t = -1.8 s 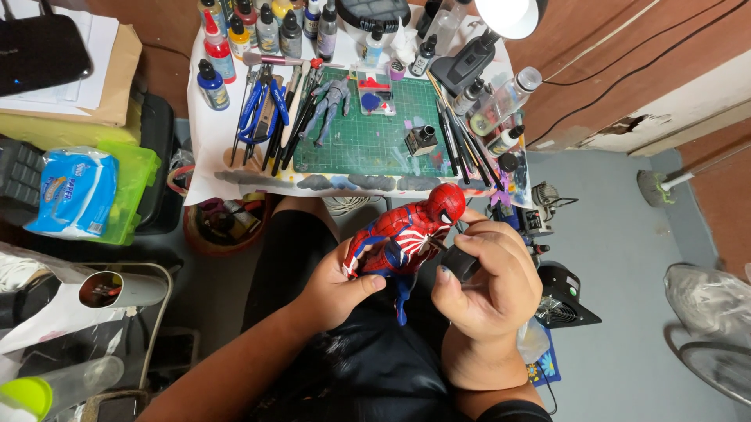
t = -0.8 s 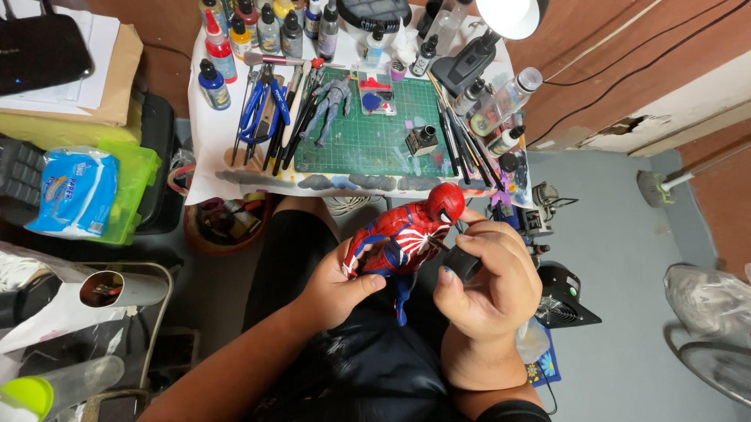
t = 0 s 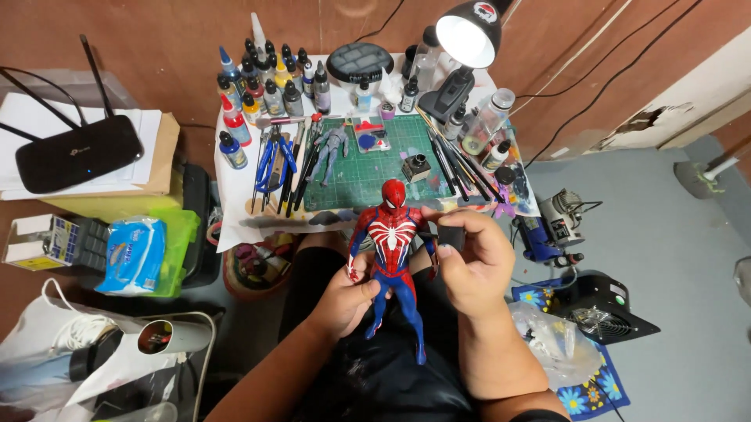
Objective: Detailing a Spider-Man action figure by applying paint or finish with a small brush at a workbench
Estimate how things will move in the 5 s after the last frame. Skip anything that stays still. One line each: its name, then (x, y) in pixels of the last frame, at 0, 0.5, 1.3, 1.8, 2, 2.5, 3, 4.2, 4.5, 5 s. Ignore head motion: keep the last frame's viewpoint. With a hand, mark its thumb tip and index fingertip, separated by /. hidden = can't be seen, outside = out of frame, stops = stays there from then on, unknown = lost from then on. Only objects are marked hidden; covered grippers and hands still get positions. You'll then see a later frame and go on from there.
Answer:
red and blue Spider-Man action figure: (392, 256) (390, 252) (373, 254) (371, 258) (371, 258) (369, 258) (387, 272) stops
black bottle cap with applicator brush: (449, 237) (468, 211) (423, 155) (423, 153) (430, 150) (443, 145) (469, 263) (438, 276) stops
left hand: (381, 281)/(386, 255) (382, 280)/(384, 251) (371, 272)/(371, 242) (370, 274)/(370, 247) (369, 274)/(370, 246) (370, 273)/(372, 244) (380, 291)/(385, 259) (380, 297)/(385, 263) stops
right hand: (436, 241)/(441, 224) (453, 215)/(455, 196) (417, 162)/(420, 148) (416, 160)/(420, 147) (422, 158)/(425, 144) (435, 153)/(437, 137) (454, 277)/(459, 245) (423, 282)/(434, 258) (426, 284)/(436, 259) (429, 283)/(438, 259)

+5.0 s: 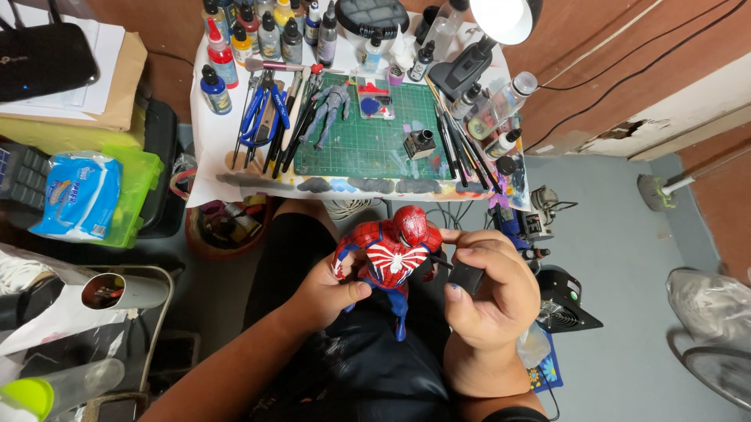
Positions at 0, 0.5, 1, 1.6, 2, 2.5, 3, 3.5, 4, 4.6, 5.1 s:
red and blue Spider-Man action figure: (393, 260) (393, 261) (392, 262) (393, 261) (394, 261) (394, 260) (394, 251) (396, 246) stops
black bottle cap with applicator brush: (464, 275) (473, 276) (470, 277) (467, 276) (466, 275) (465, 275) (478, 267) (462, 272) (448, 269) stops
right hand: (450, 282)/(462, 257) (460, 282)/(469, 254) (458, 284)/(469, 257) (451, 282)/(464, 256) (452, 281)/(466, 255) (450, 282)/(464, 255) (466, 276)/(474, 246) (443, 280)/(458, 250) (432, 274)/(449, 252) (429, 271)/(446, 250) (427, 270)/(444, 248)

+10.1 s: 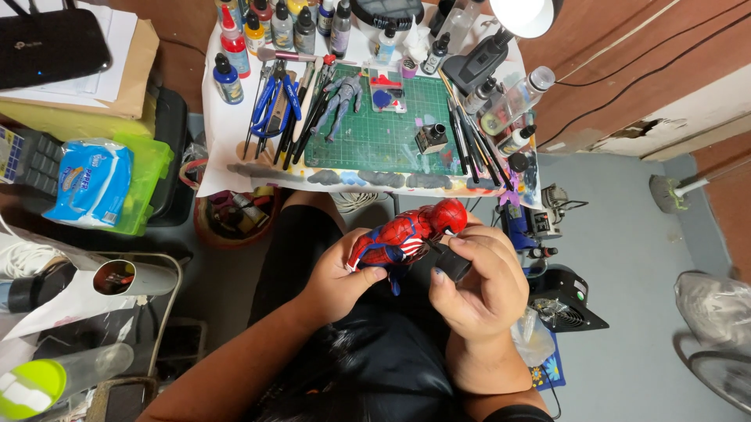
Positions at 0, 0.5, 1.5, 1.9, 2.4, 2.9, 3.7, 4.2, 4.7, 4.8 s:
red and blue Spider-Man action figure: (401, 239) (394, 236) (379, 218) (379, 217) (391, 230) (395, 234) (371, 218) stops
black bottle cap with applicator brush: (452, 263) (484, 260) (448, 126) (461, 121) (493, 251) (457, 251) (484, 157) (465, 132) (472, 134) (487, 154)
left hand: (388, 267)/(386, 241) (383, 264)/(380, 233) (367, 250)/(360, 216) (366, 250)/(361, 218) (376, 262)/(370, 226) (382, 268)/(380, 240) (360, 248)/(356, 221) stops
right hand: (433, 268)/(451, 242) (469, 266)/(482, 235) (437, 129)/(442, 116) (450, 127)/(455, 112) (476, 263)/(487, 229) (444, 256)/(458, 231) (476, 159)/(486, 148) (460, 136)/(467, 125) (469, 140)/(477, 128) (479, 155)/(486, 141)

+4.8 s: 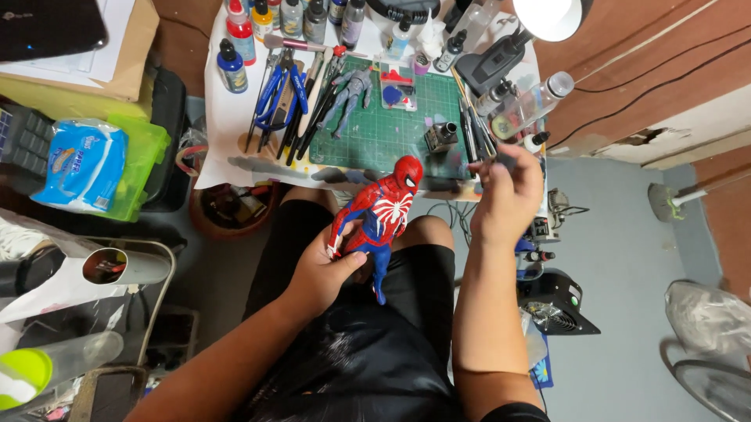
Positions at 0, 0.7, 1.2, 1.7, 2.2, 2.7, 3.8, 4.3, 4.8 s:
red and blue Spider-Man action figure: (379, 222) (393, 240) stops
black bottle cap with applicator brush: (502, 162) (460, 254) (456, 263) stops
left hand: (365, 254)/(362, 222) (376, 271)/(375, 243) (379, 272)/(377, 243) (381, 277)/(381, 250) stops
right hand: (494, 162)/(502, 148) (443, 259)/(458, 233) (438, 265)/(456, 244) stops

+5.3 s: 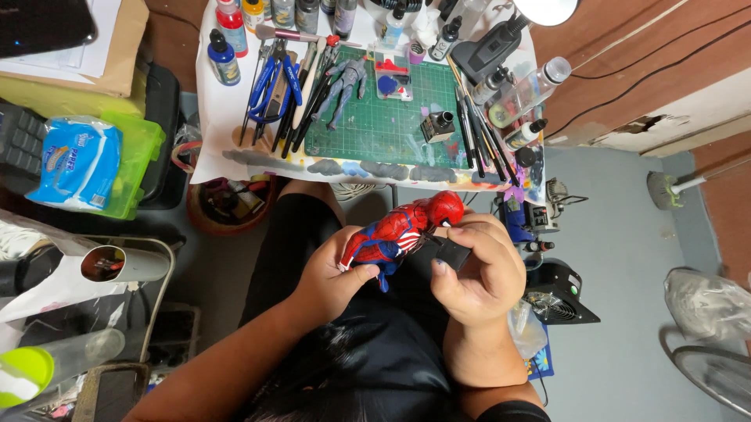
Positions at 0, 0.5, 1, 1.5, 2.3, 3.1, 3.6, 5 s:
black bottle cap with applicator brush: (451, 253) (449, 254) (461, 262) (457, 274) (454, 261) (452, 261) (451, 264) (456, 252)
right hand: (432, 257)/(450, 233) (431, 258)/(449, 233) (444, 269)/(459, 242) (435, 277)/(457, 251) (433, 263)/(458, 242) (427, 267)/(453, 243) (429, 268)/(453, 245) (436, 256)/(459, 234)

